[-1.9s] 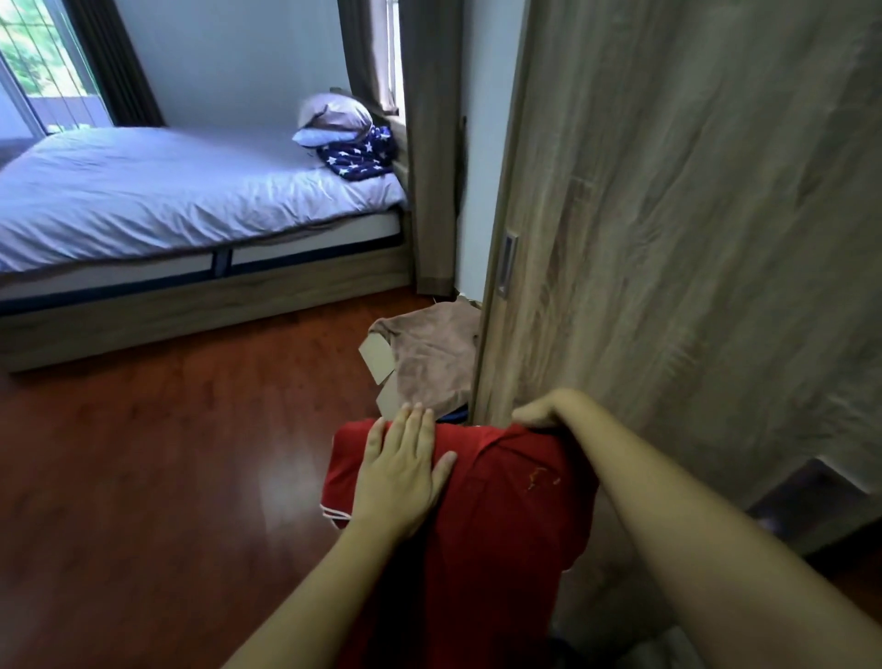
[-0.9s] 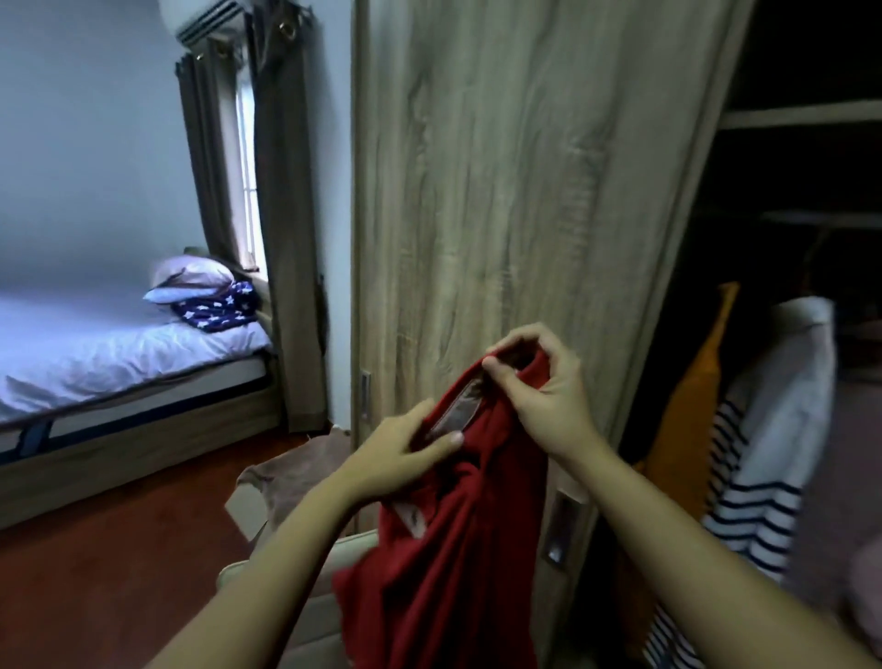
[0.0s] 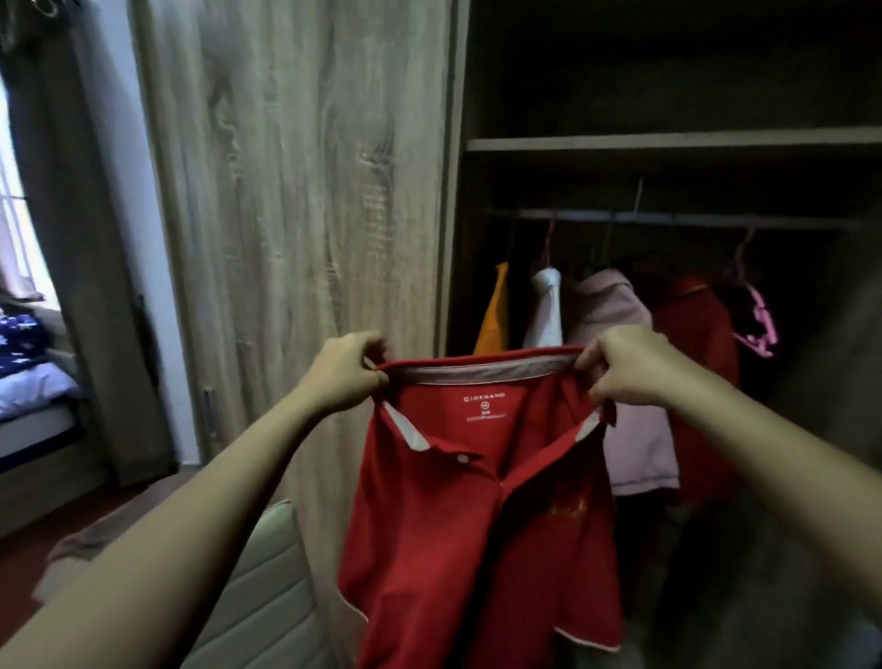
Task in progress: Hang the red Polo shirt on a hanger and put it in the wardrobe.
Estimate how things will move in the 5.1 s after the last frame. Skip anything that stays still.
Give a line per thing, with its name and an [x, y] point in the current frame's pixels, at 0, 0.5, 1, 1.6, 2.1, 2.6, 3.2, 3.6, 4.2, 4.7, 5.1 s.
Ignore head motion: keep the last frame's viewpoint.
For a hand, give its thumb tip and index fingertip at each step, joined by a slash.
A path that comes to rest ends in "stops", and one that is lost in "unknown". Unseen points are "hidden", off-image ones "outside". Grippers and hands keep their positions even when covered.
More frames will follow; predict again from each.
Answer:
red polo shirt with white trim: [485, 531] [635, 578] [717, 597] [773, 562] [810, 529] [795, 499] [744, 560] [728, 570] [707, 596] [680, 634] [699, 623]
pink plastic hanger: [751, 303] [751, 303] [751, 303] [751, 303] [769, 306] [754, 281] [702, 271] [570, 386] [553, 427] [604, 411] [598, 395]
left hand: [380, 380]/[388, 366] [530, 390]/[541, 385] [589, 397]/[605, 393] [708, 321]/[694, 329] [790, 297]/[791, 300] [821, 279]/[813, 271] [643, 316]/[673, 295] [524, 381]/[529, 390] [487, 425]/[502, 428] [525, 422]/[524, 401] [617, 585]/[606, 530]
right hand: [592, 389]/[569, 368] [773, 411]/[734, 394] [880, 442]/[823, 425] [848, 385]/[805, 370] [852, 388]/[805, 371] [859, 407]/[813, 386] [780, 422]/[745, 401] [778, 426]/[778, 430] [673, 419]/[667, 406] [628, 365]/[668, 391] [634, 357]/[679, 383]

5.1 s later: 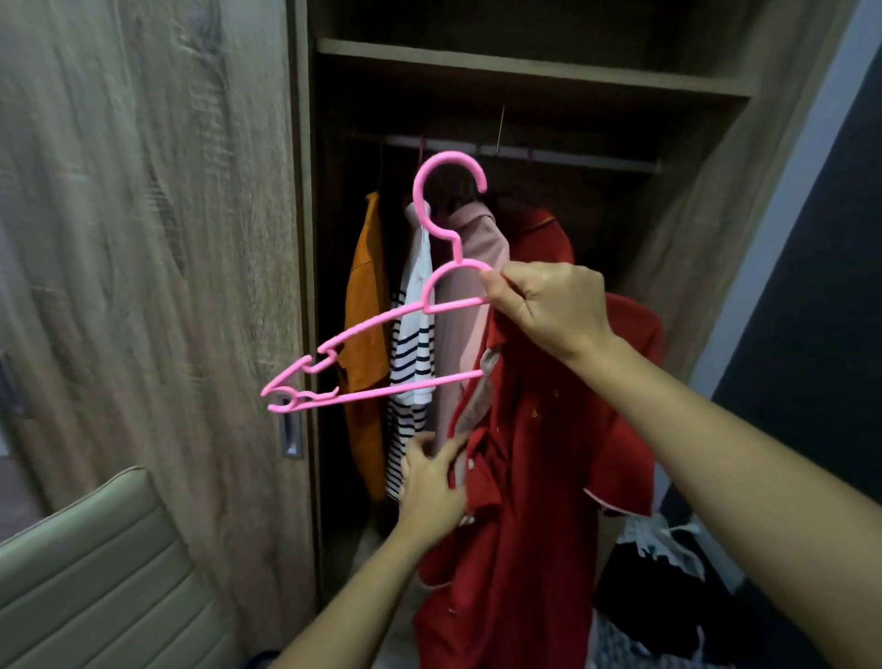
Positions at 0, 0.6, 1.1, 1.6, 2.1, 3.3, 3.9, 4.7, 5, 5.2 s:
red polo shirt with white trim: [537, 490] [513, 518] [463, 494] [448, 478] [437, 472] [435, 470] [513, 482] [629, 368] [617, 321] [611, 304]
pink plastic hanger: [462, 314] [511, 369] [486, 330] [465, 308] [465, 305] [465, 301] [598, 298] [638, 236] [610, 206] [600, 193]
left hand: [479, 476]/[473, 436] [356, 434]/[386, 395] [432, 386]/[426, 359] [361, 326]/[359, 324] [360, 311]/[368, 309] [360, 330]/[356, 315] [558, 356]/[538, 349] [585, 255]/[577, 232] [561, 255]/[560, 230] [571, 253]/[565, 218]
right hand: [487, 272]/[526, 297] [534, 343]/[569, 362] [508, 320]/[536, 348] [537, 306]/[543, 319] [530, 315]/[531, 307] [522, 322]/[551, 291] [547, 276]/[552, 301] [630, 273]/[630, 257] [611, 230]/[608, 225] [603, 216]/[597, 212]

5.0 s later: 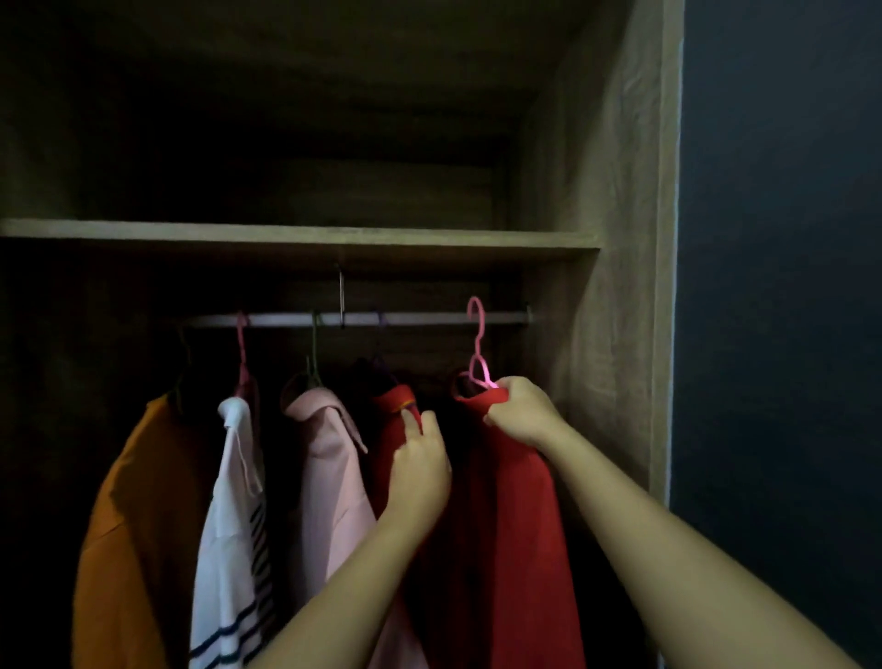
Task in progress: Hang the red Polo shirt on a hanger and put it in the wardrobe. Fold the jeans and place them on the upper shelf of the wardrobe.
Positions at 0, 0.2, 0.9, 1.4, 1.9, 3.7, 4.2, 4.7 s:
red polo shirt with white trim: [526, 545] [515, 506] [498, 546] stops
pink plastic hanger: [480, 378] [467, 359] [462, 334] hidden hidden hidden hidden hidden
left hand: [433, 449]/[428, 413] [446, 444]/[430, 397] [359, 448]/[336, 405] outside unknown
right hand: [487, 411]/[483, 402] [476, 388]/[471, 381] [415, 356]/[403, 348] outside unknown

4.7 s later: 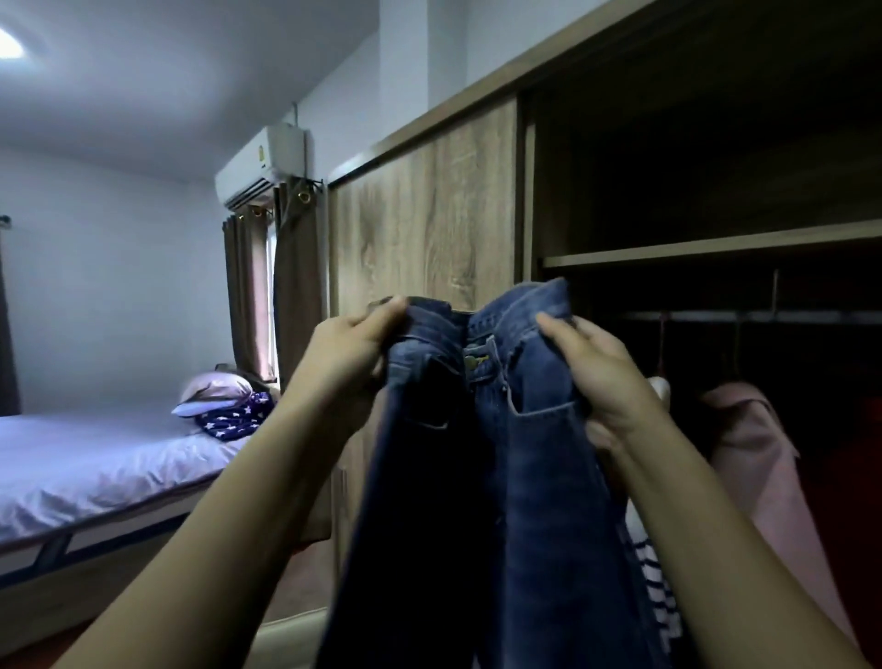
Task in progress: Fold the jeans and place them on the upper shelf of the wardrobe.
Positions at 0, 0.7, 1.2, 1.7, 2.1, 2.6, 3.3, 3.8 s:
blue jeans: [489, 490] [507, 466] [512, 524] [498, 543] [476, 541] [508, 623] [479, 622] [490, 623]
left hand: [412, 298]/[422, 320] [481, 309]/[501, 313] [452, 329]/[431, 327] [425, 268]/[407, 275] [403, 284]/[394, 298] [410, 510]/[413, 525] [380, 442]/[385, 425] [396, 422]/[371, 388]
right hand: [533, 319]/[520, 322] [541, 300]/[486, 320] [527, 335]/[548, 332] [597, 491]/[580, 502] [562, 502]/[545, 519] [561, 487]/[546, 504] [574, 500]/[584, 459] [682, 463]/[635, 425]

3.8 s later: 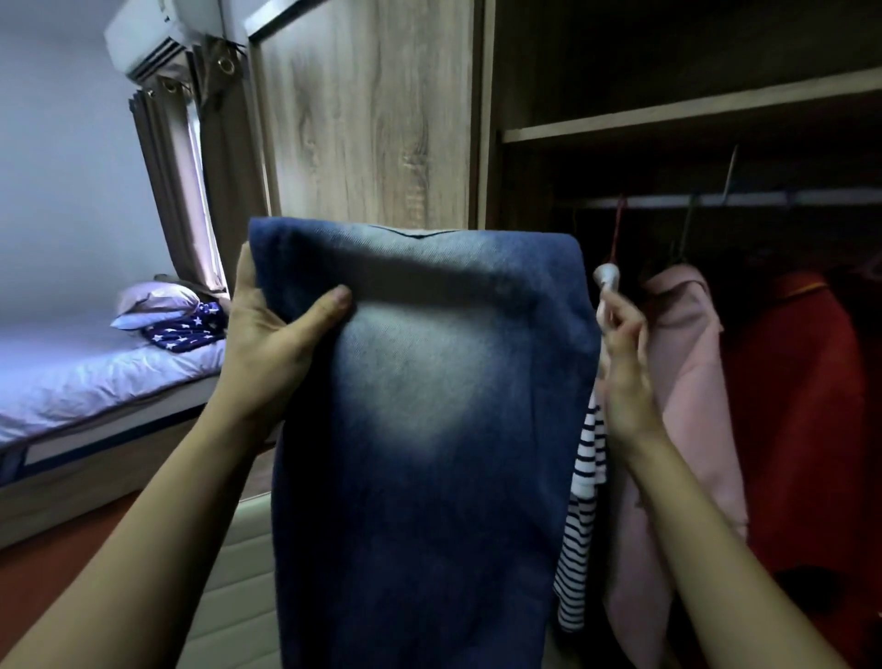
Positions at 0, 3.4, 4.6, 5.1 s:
blue jeans: [427, 448] [398, 547] [385, 523] [429, 575]
left hand: [341, 296]/[309, 255] [293, 466]/[280, 414] [273, 365]/[284, 371] unknown
right hand: [623, 321]/[584, 296] [489, 446]/[475, 415] [458, 418]/[449, 416] [478, 423]/[474, 433]

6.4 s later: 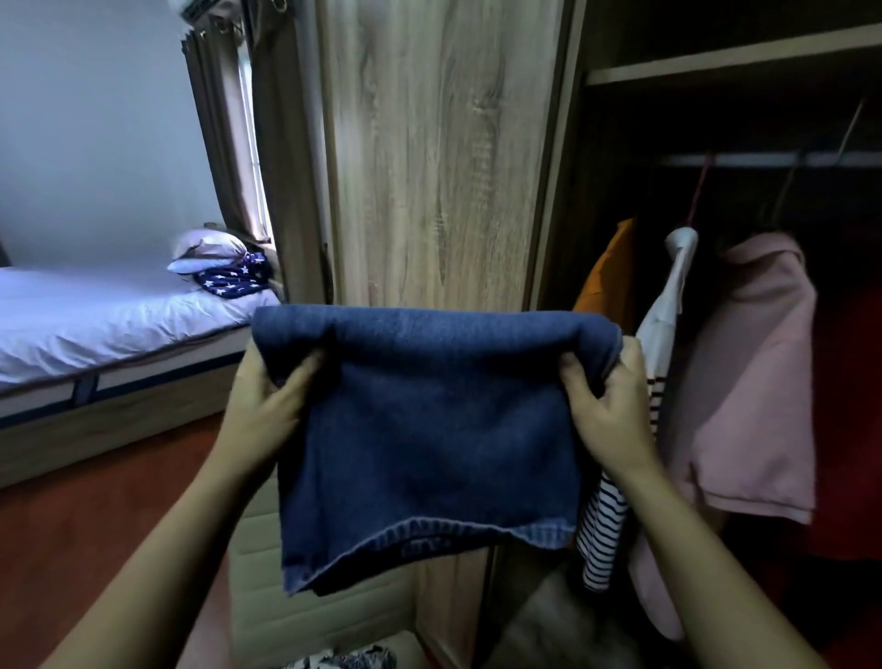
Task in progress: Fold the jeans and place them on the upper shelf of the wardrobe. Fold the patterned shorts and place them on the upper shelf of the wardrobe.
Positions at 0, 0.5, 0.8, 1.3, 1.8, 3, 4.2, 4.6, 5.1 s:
blue jeans: [434, 428] [413, 444] [454, 382] [636, 354] outside outside hidden hidden hidden
black-and-white patterned shorts: [345, 661] [345, 661] [345, 661] [345, 661] [345, 661] [345, 661] [345, 661] [345, 661] outside
left hand: [333, 345]/[318, 329] [332, 331]/[339, 343] [369, 325]/[382, 302] [537, 350]/[516, 295] outside outside [496, 399]/[487, 365] [339, 627]/[333, 588] outside
right hand: [568, 350]/[569, 346] [498, 452]/[509, 422] [537, 419]/[551, 388] [746, 389]/[784, 352] outside outside [553, 400]/[562, 361] [405, 619]/[421, 584] outside

